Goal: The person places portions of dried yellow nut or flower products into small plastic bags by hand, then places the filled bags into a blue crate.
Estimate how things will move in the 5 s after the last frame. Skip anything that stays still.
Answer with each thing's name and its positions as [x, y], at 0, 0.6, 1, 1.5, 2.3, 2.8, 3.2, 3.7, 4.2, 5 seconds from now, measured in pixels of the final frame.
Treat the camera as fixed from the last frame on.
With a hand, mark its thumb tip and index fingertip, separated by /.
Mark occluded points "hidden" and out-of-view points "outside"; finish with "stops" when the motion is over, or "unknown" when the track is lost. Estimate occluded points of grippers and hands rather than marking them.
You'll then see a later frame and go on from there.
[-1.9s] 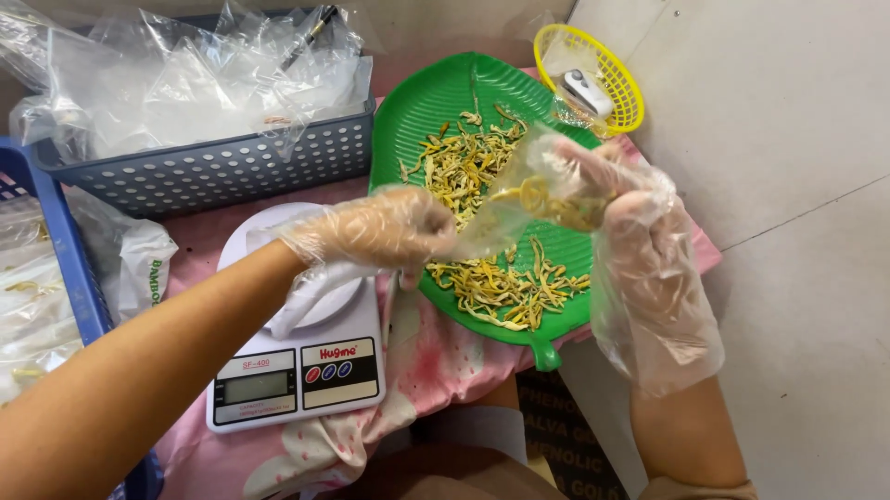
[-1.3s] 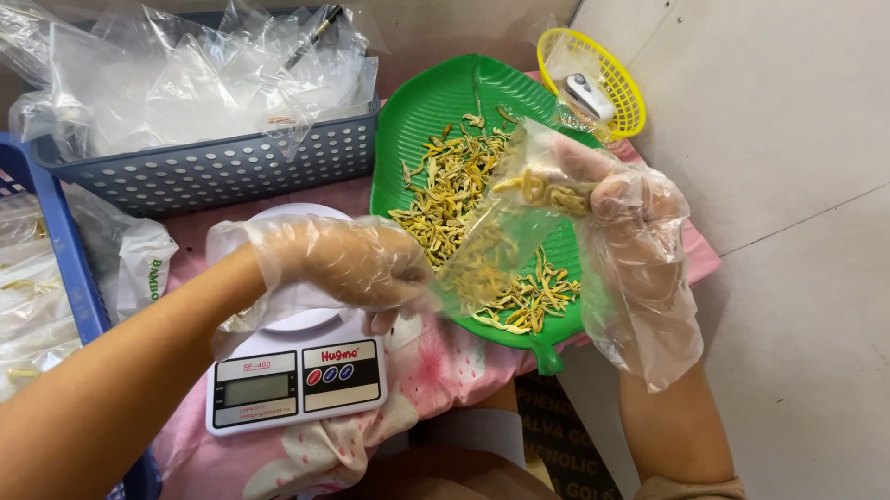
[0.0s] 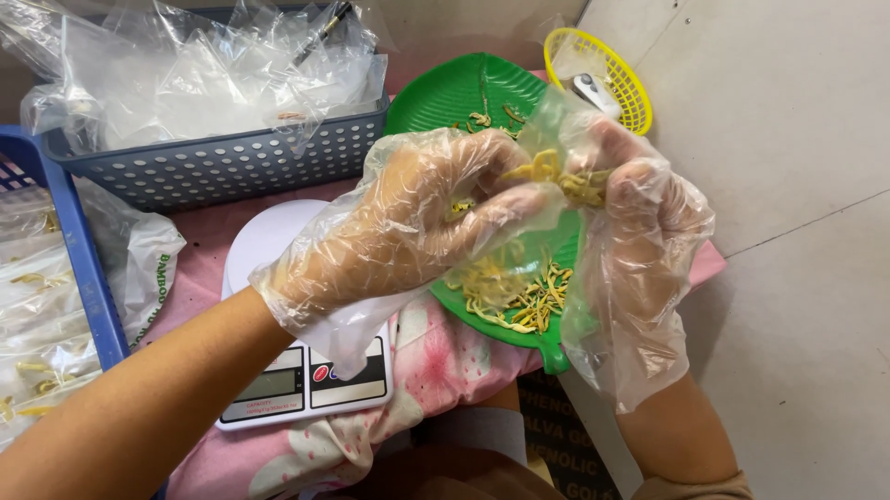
small clear plastic bag with dried yellow flowers: [535, 201] [532, 191] [520, 202] [516, 203] [520, 173] [509, 200] [494, 167] [497, 179] [507, 181] [523, 181]
left hand: [537, 199]/[514, 205] [510, 166]/[495, 185] [507, 165]/[485, 185] [489, 151]/[485, 168] [510, 175]/[554, 278] [510, 200]/[534, 216] [520, 204]/[547, 178] [484, 221]/[538, 189] [505, 271]/[570, 178] [522, 233]/[545, 186]
right hand: [633, 173]/[599, 145] [645, 187]/[614, 174] [541, 181]/[544, 195] [577, 146]/[516, 158] [574, 165]/[558, 156] [533, 224]/[530, 217] [551, 217]/[537, 192] [527, 206]/[518, 218] [525, 201]/[543, 194] [544, 215]/[492, 208]

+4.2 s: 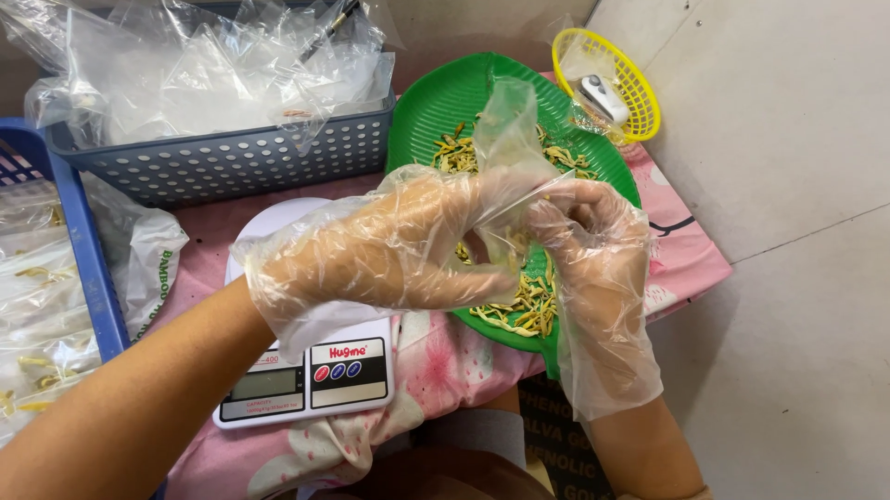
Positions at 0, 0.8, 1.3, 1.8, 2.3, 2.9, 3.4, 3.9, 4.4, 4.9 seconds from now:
small clear plastic bag with dried yellow flowers: [512, 187] [528, 188] [529, 184] [516, 234] [533, 203] [547, 199] [518, 185] [487, 213] [235, 283] outside
left hand: [509, 282]/[577, 187] [526, 242]/[551, 194] [458, 146]/[518, 87] [518, 206]/[533, 195] [505, 222]/[492, 236] [521, 216]/[476, 226] [516, 196]/[496, 153] [478, 174]/[462, 188] [229, 232]/[211, 242] outside
right hand: [530, 208]/[548, 200] [549, 224]/[496, 214] [536, 219]/[506, 210] [549, 247]/[530, 229] [580, 168]/[540, 148] [599, 178]/[608, 199] [545, 199]/[592, 137] [505, 210]/[517, 239] [277, 266]/[297, 266] [54, 415]/[96, 380]

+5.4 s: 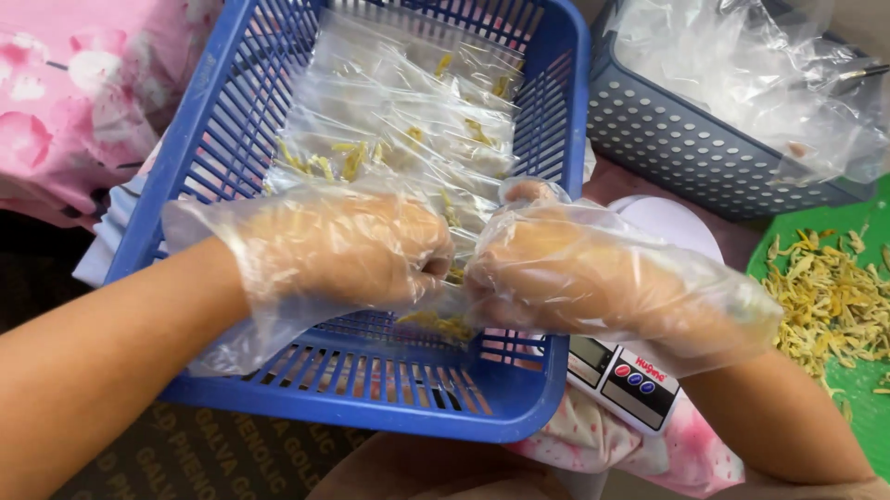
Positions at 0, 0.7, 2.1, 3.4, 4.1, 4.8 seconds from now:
small clear plastic bag with dried yellow flowers: [448, 294] [446, 286] [464, 285] hidden hidden hidden
small clear plastic bag: hidden hidden [763, 85] outside [869, 373] outside
left hand: [428, 282]/[419, 289] [465, 224]/[460, 199] [718, 66]/[707, 56] outside/[852, 335] [889, 330]/[845, 306] outside
right hand: [508, 194]/[471, 261] [472, 247]/[467, 232] [847, 71]/[848, 90] outside outside [880, 389]/[876, 377]

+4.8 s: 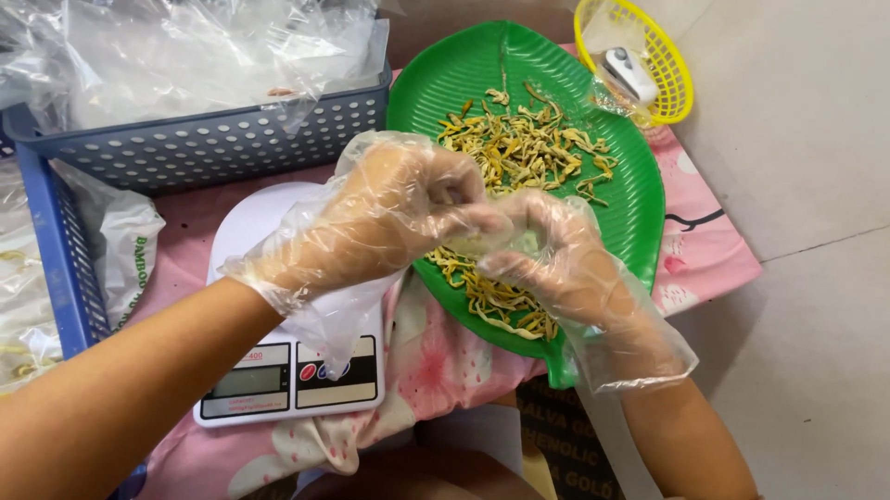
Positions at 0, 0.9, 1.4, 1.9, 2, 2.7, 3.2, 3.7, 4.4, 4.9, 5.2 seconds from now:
small clear plastic bag: [494, 233] [492, 223] [501, 212] [507, 235] [508, 242] [486, 189] [481, 175] [467, 168] [463, 165] [457, 164] [443, 164]
pinch of dried yellow flower strips: hidden hidden hidden hidden hidden hidden [492, 267] [531, 229] [544, 209] [501, 204] [486, 220]
left hand: [505, 219]/[470, 219] [485, 193]/[477, 194] [486, 188]/[477, 192] [489, 212]/[490, 212] [490, 208]/[489, 211] [457, 234]/[475, 242] [454, 230]/[460, 239] [463, 234]/[481, 235] [470, 229]/[484, 228] [469, 240]/[484, 241] [467, 231]/[473, 244]
right hand: [481, 256]/[490, 241] [501, 240]/[505, 239] [507, 229]/[523, 233] [528, 230]/[537, 244] [543, 240]/[556, 258] [499, 276]/[499, 251] [499, 297]/[515, 258] [548, 240]/[543, 217] [554, 212]/[567, 202] [509, 207]/[521, 200] [493, 216]/[492, 211]

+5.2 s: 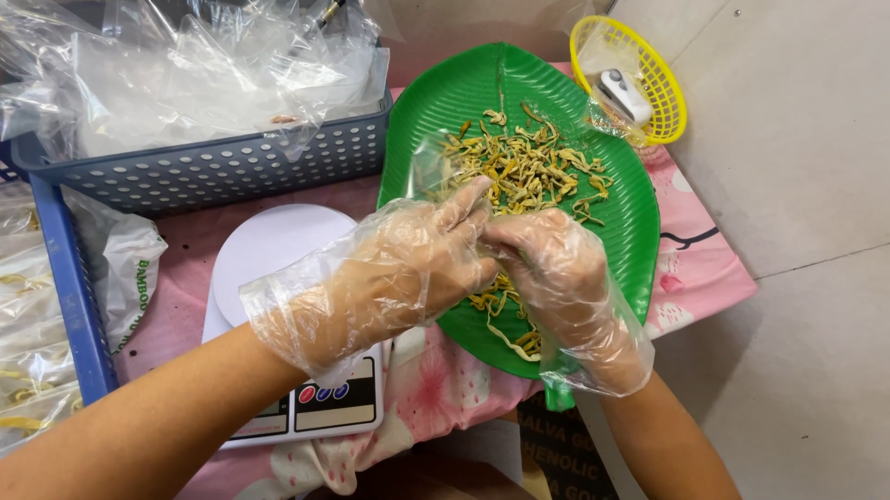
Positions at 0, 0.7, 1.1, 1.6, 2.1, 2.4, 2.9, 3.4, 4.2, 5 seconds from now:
small clear plastic bag: [442, 187] [439, 188] [440, 181] [445, 182] [445, 184] [449, 190] [452, 219] [467, 234] [463, 223] [459, 224]
pinch of dried yellow flower strips: [484, 244] [481, 240] [480, 237] hidden hidden hidden hidden [481, 256] [470, 264] [474, 268]
left hand: [465, 253]/[471, 266] [468, 256]/[471, 275] [453, 260]/[468, 266] [464, 245]/[478, 244] [458, 245]/[488, 230] [455, 249]/[507, 241] [467, 238]/[469, 235] [455, 233]/[465, 238] [443, 237]/[458, 241] [451, 247]/[460, 248]
right hand: [490, 240]/[489, 235] [521, 242]/[509, 253] [488, 239]/[488, 217] [481, 246]/[485, 227] [461, 279]/[473, 252] [494, 263]/[486, 242] [494, 252]/[499, 246] [525, 219]/[524, 229] [497, 289]/[495, 260] [510, 279]/[492, 264]

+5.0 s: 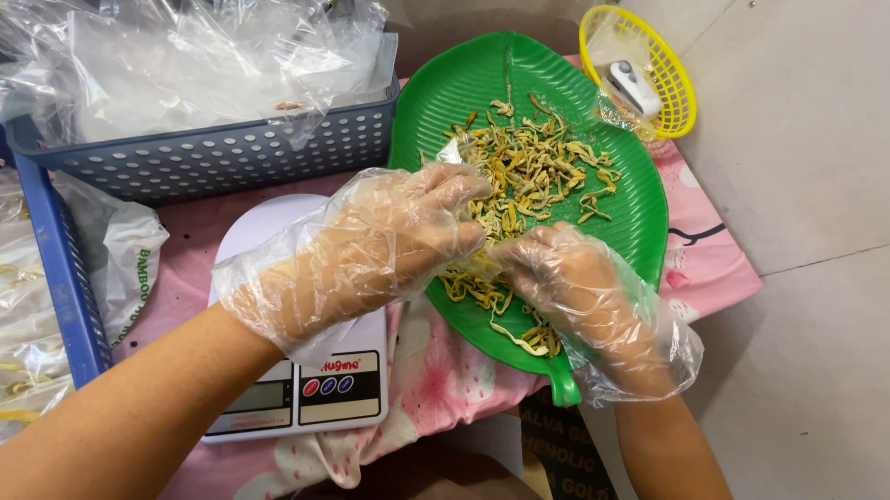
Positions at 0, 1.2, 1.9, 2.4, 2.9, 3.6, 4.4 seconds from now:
small clear plastic bag: [466, 215] [469, 217] [466, 222] [460, 221] [451, 221] [467, 246] [462, 241]
left hand: [458, 239]/[467, 240] [458, 240]/[490, 234] [475, 239]/[494, 229] [481, 253]/[473, 250] [476, 249]/[466, 248] [462, 237]/[455, 244] [479, 251]/[473, 247]
right hand: [515, 272]/[497, 257] [507, 243]/[504, 238] [501, 245]/[491, 240] [495, 240]/[493, 235] [497, 249]/[494, 248] [521, 245]/[526, 267] [507, 251]/[501, 241]

